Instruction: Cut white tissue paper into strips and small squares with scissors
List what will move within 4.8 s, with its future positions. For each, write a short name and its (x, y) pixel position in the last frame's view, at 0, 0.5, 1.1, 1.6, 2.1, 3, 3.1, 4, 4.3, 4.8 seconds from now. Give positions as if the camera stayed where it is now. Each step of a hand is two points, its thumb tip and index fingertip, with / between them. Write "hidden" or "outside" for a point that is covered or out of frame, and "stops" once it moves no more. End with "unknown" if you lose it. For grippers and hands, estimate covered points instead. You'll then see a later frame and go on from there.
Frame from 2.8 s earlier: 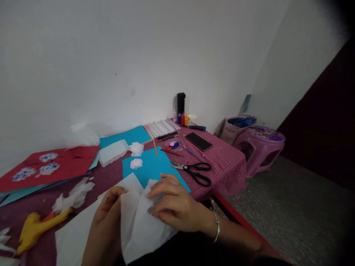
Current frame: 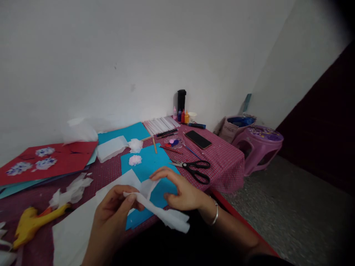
white tissue paper sheet: (153, 205) (150, 203) (145, 215) (144, 222) (143, 223) (141, 223) (141, 222) (144, 222) (142, 216) (144, 210)
left hand: (135, 193)/(135, 195) (133, 219)/(130, 222) (114, 224)/(130, 222) (109, 222)/(122, 223) unknown
right hand: (164, 197)/(152, 185) (157, 200)/(160, 198) (156, 204)/(150, 197) (154, 205)/(153, 204) (151, 220)/(151, 216) (151, 218)/(145, 215) (152, 215)/(146, 213) (156, 214)/(145, 214) (155, 211)/(149, 210) (151, 210)/(150, 207)

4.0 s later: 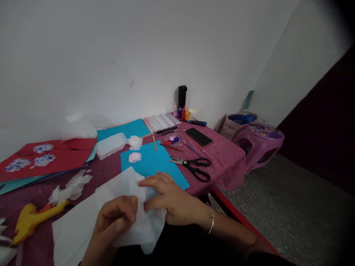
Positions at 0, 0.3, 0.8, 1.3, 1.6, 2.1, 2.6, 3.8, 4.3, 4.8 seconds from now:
white tissue paper sheet: (143, 220) (142, 214) (144, 209) (155, 226) (153, 228) (153, 232) (157, 234) (157, 232) (147, 232) (142, 234)
left hand: (124, 219)/(131, 226) (120, 214)/(126, 221) (126, 210)/(131, 195) (135, 218)/(149, 203) (130, 229)/(143, 220) (128, 232)/(142, 220) (137, 234)/(151, 225) (138, 213)/(138, 224) (141, 206)/(138, 217) (124, 208)/(125, 212)
right hand: (156, 212)/(145, 212) (155, 209)/(149, 208) (151, 208)/(150, 205) (153, 212)/(152, 208) (156, 223)/(152, 214) (156, 232)/(157, 228) (157, 236)/(157, 231) (158, 222)/(157, 215) (150, 223)/(160, 219) (155, 221)/(160, 217)

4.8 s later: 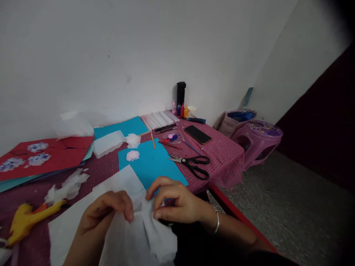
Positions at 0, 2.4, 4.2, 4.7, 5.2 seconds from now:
white tissue paper sheet: (139, 235) (142, 216) (149, 215) (149, 226) (147, 217)
left hand: (120, 209)/(121, 213) (142, 199)/(150, 200) (149, 213)/(152, 220) (148, 221)/(149, 229) (147, 206)/(142, 226)
right hand: (152, 221)/(158, 217) (154, 207)/(134, 190) (153, 245)/(140, 211) (153, 220)/(146, 213) (154, 210)/(154, 210)

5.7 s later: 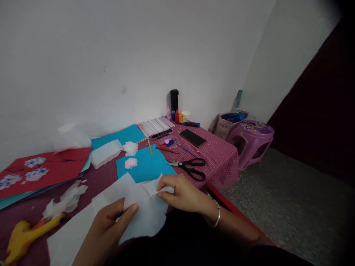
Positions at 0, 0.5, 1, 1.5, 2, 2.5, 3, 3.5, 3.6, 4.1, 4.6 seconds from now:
white tissue paper sheet: (144, 208) (144, 218) (143, 222) (142, 217) (127, 215) (121, 214) (127, 214) (130, 207) (131, 207) (134, 209) (148, 189)
left hand: (140, 206)/(140, 216) (143, 209)/(147, 201) (142, 212)/(146, 203) (142, 206)/(145, 204) (124, 208)/(118, 205) (115, 213)/(113, 206) (114, 200)/(114, 197) (115, 197)/(113, 207) (116, 196)/(115, 205) (116, 191)/(108, 181) (153, 214)/(144, 210)
right hand: (159, 194)/(158, 195) (153, 205)/(138, 191) (156, 202)/(142, 201) (151, 199)/(150, 203) (159, 190)/(157, 192) (152, 204)/(147, 186) (145, 209)/(148, 209) (151, 200)/(142, 202) (153, 199)/(141, 203) (151, 201)/(147, 204) (152, 179)/(157, 183)

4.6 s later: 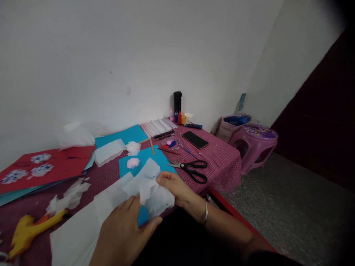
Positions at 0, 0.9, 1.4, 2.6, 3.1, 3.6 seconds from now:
white tissue paper sheet: (150, 189) (149, 212) (143, 205) (143, 225) (143, 220) (142, 213)
left hand: (154, 214)/(146, 210) (142, 200)/(139, 213) unknown
right hand: (155, 179)/(159, 183) (148, 232)/(140, 208) (156, 194)/(156, 198) (146, 215)/(154, 217) (149, 207)/(160, 212) (152, 205)/(162, 209)

